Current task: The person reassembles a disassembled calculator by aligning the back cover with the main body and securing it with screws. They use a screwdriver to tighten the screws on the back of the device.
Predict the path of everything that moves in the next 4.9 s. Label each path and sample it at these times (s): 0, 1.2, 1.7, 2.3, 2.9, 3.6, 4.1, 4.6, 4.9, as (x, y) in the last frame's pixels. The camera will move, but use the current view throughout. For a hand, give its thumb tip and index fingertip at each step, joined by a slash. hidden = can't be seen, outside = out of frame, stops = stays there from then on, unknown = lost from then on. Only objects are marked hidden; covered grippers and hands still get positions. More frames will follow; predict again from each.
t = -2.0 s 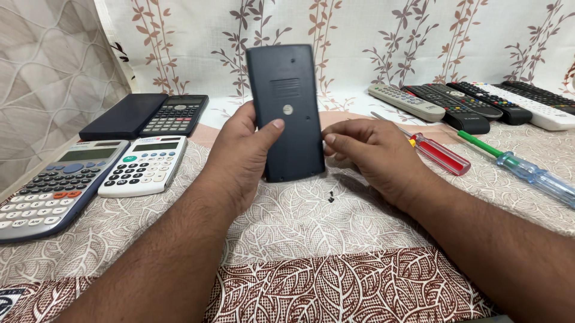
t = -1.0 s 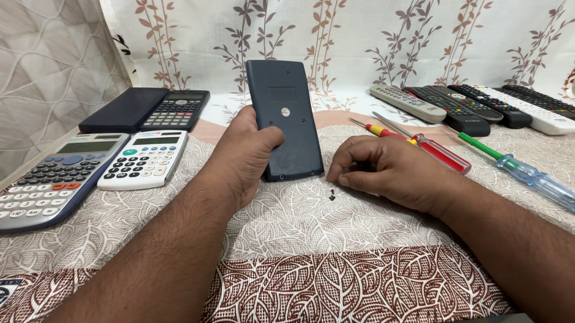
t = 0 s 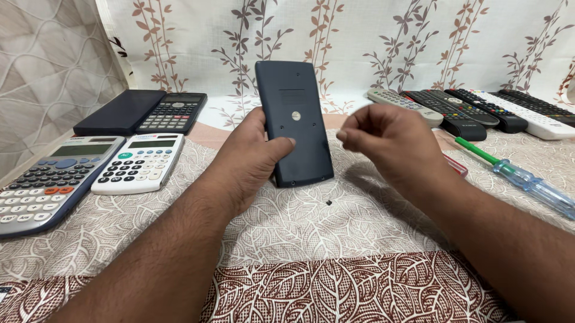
dark blue calculator: (295, 124) (304, 121) (305, 121) (309, 122) (310, 122) (313, 121) (319, 117) (311, 126) (305, 125)
left hand: (292, 143)/(286, 118) (301, 143)/(295, 111) (302, 143)/(298, 114) (305, 145)/(301, 114) (306, 146)/(299, 113) (306, 147)/(300, 111) (309, 147)/(309, 110) (308, 145)/(307, 123) (302, 143)/(299, 118)
right hand: (344, 136)/(346, 139) (326, 126)/(333, 127) (333, 125)/(336, 124) (332, 126)/(340, 127) (332, 127)/(338, 125) (336, 129)/(341, 128) (341, 122)/(335, 119) (354, 97)/(337, 118) (364, 110)/(351, 124)

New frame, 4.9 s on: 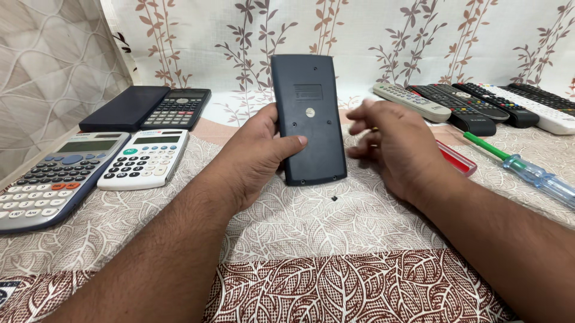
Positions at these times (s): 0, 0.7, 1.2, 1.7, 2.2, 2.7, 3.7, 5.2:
dark blue calculator: (309, 120) (305, 115) (307, 113) (309, 114) (310, 114) (306, 103) (293, 101) (305, 106)
red and yellow screwdriver: hidden (401, 128) (442, 72) (402, 107) (401, 107) (396, 112) (381, 112) (379, 119)
left hand: (306, 138)/(303, 113) (304, 134)/(301, 111) (303, 135)/(300, 108) (306, 136)/(303, 109) (305, 139)/(301, 109) (303, 133)/(294, 87) (296, 131)/(282, 95) (296, 131)/(277, 87)
right hand: (369, 104)/(356, 118) (398, 138)/(395, 118) (439, 69)/(463, 58) (397, 113)/(421, 87) (396, 113)/(419, 89) (392, 117)/(418, 98) (392, 115)/(399, 109) (382, 130)/(398, 101)

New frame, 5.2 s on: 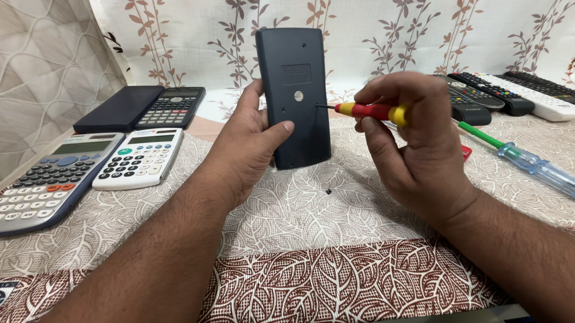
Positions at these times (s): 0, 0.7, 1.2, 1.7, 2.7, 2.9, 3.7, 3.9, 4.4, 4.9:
dark blue calculator: (295, 100) (302, 97) stops
red and yellow screwdriver: (367, 110) (374, 110) (373, 109) (377, 105) (379, 106) (379, 107) (380, 116) (384, 113) stops
left hand: (286, 125)/(266, 82) (293, 120)/(280, 80) (293, 120)/(283, 82) (295, 119)/(286, 80) stops
right hand: (370, 121)/(384, 91) (372, 126)/(386, 82) (373, 125)/(386, 80) (370, 110)/(392, 92) (372, 113)/(395, 96) (367, 112)/(392, 95) (358, 121)/(373, 107) (362, 118)/(373, 102) (372, 118)/(375, 101) (359, 119)/(367, 96)

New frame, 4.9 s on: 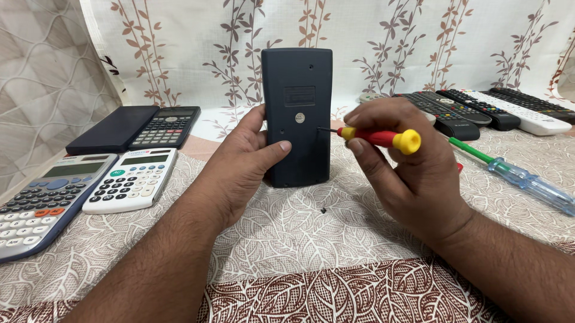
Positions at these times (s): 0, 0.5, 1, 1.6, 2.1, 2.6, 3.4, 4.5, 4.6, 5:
red and yellow screwdriver: (372, 136) (316, 237) (313, 252) (277, 230) (406, 142) (371, 147) (372, 150) (371, 130) (371, 130) (364, 132)
left hand: (289, 143)/(281, 102) (291, 145)/(284, 106) (288, 144)/(282, 106) (285, 144)/(278, 109) stops
right hand: (350, 143)/(356, 122) (367, 164)/(345, 155) (329, 222)/(313, 217) (311, 222)/(312, 210) (373, 143)/(364, 142) (360, 152)/(356, 134) (360, 149)/(356, 136) (378, 129)/(397, 111) (376, 123)/(394, 107) (370, 139)/(387, 114)

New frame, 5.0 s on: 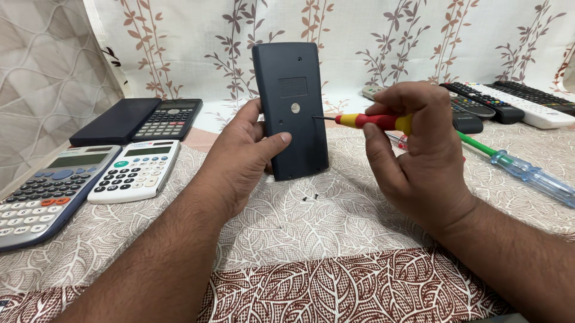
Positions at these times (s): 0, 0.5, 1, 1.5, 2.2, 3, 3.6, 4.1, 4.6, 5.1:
right hand: (374, 128)/(392, 103) (372, 132)/(376, 108) (375, 129)/(387, 102) (375, 126)/(393, 106) (367, 126)/(384, 115) (374, 128)/(390, 115) (370, 130)/(388, 114) (366, 125)/(384, 116) (371, 123)/(387, 113) (368, 131)/(381, 121)

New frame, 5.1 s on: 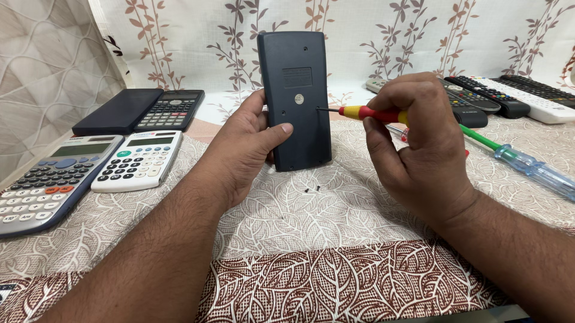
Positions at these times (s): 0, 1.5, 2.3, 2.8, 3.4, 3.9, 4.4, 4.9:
left hand: (290, 126)/(280, 92) (287, 124)/(279, 90) (288, 124)/(276, 86) (291, 125)/(279, 87) (285, 125)/(271, 85) (286, 124)/(275, 85) stops
right hand: (372, 120)/(384, 109) (373, 117)/(387, 105) (363, 113)/(387, 107) (384, 117)/(401, 94) (365, 112)/(394, 109) (365, 107)/(394, 99) (359, 120)/(373, 114) (369, 107)/(388, 109)

